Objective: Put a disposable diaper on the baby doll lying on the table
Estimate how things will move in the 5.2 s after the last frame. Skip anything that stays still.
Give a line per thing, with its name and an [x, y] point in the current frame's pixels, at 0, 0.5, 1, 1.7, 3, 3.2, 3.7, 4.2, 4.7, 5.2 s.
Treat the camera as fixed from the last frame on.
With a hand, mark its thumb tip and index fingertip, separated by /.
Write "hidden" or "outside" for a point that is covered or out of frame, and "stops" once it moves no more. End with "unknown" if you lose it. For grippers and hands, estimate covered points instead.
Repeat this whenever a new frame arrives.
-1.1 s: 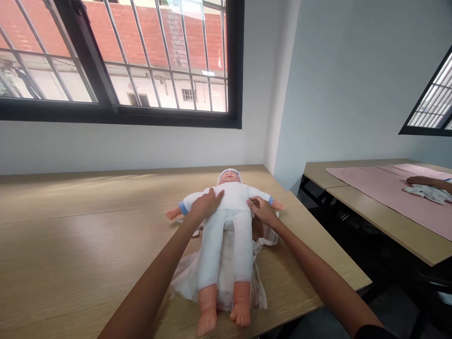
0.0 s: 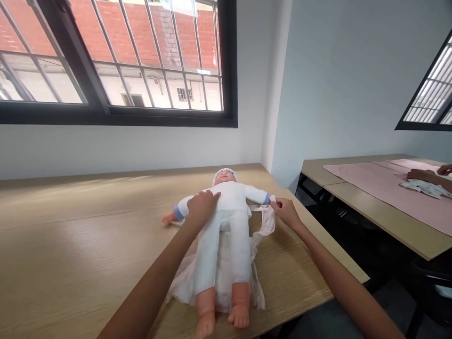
left hand: [219, 192]/[213, 199] [254, 206]/[254, 197] [244, 207]/[248, 202] [248, 209]/[251, 210] [256, 208]/[258, 209] [259, 207]/[258, 209] [267, 219]/[264, 215] [254, 213]/[253, 212] [254, 219]/[253, 221] [257, 226]/[258, 224]
right hand: [271, 201]/[278, 210] [263, 203]/[256, 203] [255, 212]/[258, 207] [259, 207]/[259, 209] [272, 207]/[272, 210] [271, 208]/[272, 213] [269, 210]/[272, 216] [272, 211]/[273, 215] [271, 212]/[272, 213] [268, 209]/[270, 213]

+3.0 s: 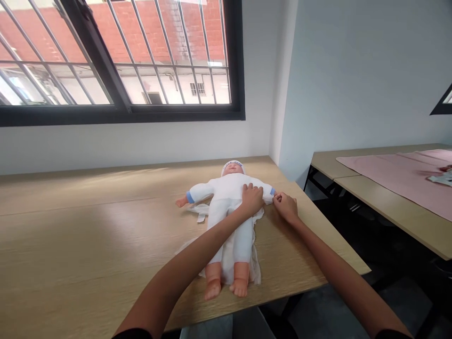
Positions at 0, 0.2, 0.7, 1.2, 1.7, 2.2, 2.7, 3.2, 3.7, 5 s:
white disposable diaper: [228, 243] [228, 242] [228, 242] [227, 243] [227, 243] [227, 245] [222, 239] [222, 239] [222, 239] [232, 221]
left hand: [260, 198]/[262, 200] [262, 198]/[262, 200] [270, 209]/[267, 205] [258, 203]/[257, 202] [258, 209]/[257, 211] [256, 214]/[258, 213] [220, 251]/[208, 223] [204, 250]/[208, 225] [204, 250]/[212, 230] [223, 214]/[227, 216]
right hand: [275, 198]/[275, 202] [275, 200]/[275, 204] [273, 201]/[275, 207] [275, 202]/[277, 206] [275, 203]/[276, 204] [271, 200]/[273, 204] [231, 268]/[230, 266] [262, 244]/[251, 245] [256, 247]/[250, 252] [245, 228]/[236, 216]

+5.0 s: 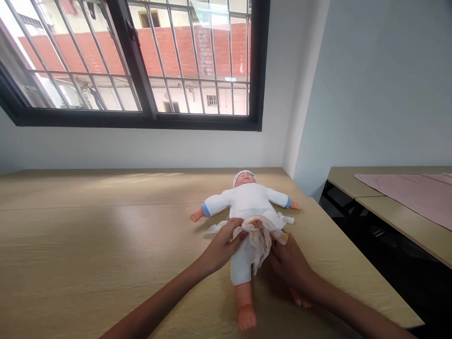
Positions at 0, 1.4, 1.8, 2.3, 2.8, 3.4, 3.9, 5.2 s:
white disposable diaper: [259, 239] [250, 203] [249, 205] [246, 209] [247, 211] [255, 204] [249, 205] [241, 202]
left hand: [247, 229]/[249, 232] [242, 199]/[243, 203] [234, 199]/[237, 202] [232, 201]/[233, 204] [232, 200]/[227, 208] [258, 203]/[260, 201] [269, 211]/[269, 210] [275, 215]/[272, 207]
right hand: [268, 248]/[258, 233] [266, 189]/[270, 189] [264, 191]/[266, 192] [267, 199]/[268, 202] [267, 203]/[269, 198] [273, 232]/[283, 228] unknown

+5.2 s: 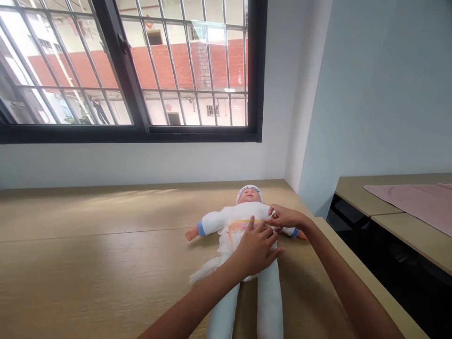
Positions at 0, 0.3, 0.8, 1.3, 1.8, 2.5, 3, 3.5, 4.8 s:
white disposable diaper: [242, 240] [246, 241] [247, 242] [247, 244] [247, 243] [247, 243] [252, 249] [248, 249] [238, 253]
left hand: [284, 251]/[279, 238] [285, 250]/[275, 237] [292, 263]/[278, 251] [292, 262]/[280, 251] [293, 265]/[280, 254] [290, 263]/[280, 241] [207, 231]/[203, 237] [218, 259]/[220, 255] [204, 241]/[204, 246]
right hand: [262, 225]/[269, 218] [263, 223]/[269, 215] [262, 224]/[267, 215] [265, 222]/[269, 215] [261, 225]/[265, 216] [270, 201]/[264, 199] [300, 196]/[286, 193] [288, 223]/[270, 207] [218, 261]/[217, 239]

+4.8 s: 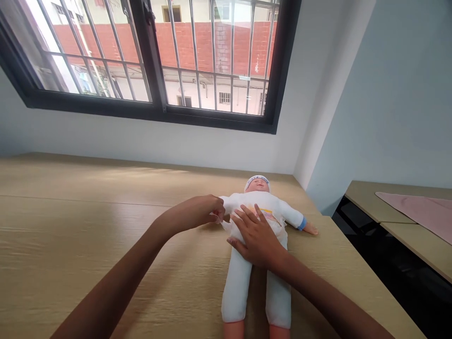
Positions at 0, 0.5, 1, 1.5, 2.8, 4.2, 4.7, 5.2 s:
baby doll in white outfit: [258, 227] [258, 227] [264, 231] [269, 234] [269, 235] [269, 235] [268, 235] [251, 237]
white disposable diaper: [258, 233] [259, 232] [268, 239] [273, 242] [274, 245] [274, 242] [272, 243] [256, 237]
left hand: [217, 220]/[216, 225] [236, 213]/[236, 219] [247, 235]/[249, 242] [249, 238]/[248, 243] [264, 241]/[255, 235] [258, 224]/[254, 220] unknown
right hand: [229, 240]/[229, 220] [236, 225]/[236, 220] unknown

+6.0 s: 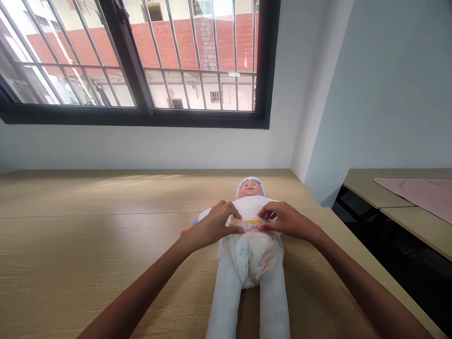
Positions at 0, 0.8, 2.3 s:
left hand: [243, 230]/[241, 221] [251, 228]/[240, 229] [245, 229]/[235, 229]
right hand: [260, 229]/[260, 222] [260, 225]/[267, 229] [268, 225]/[271, 229]

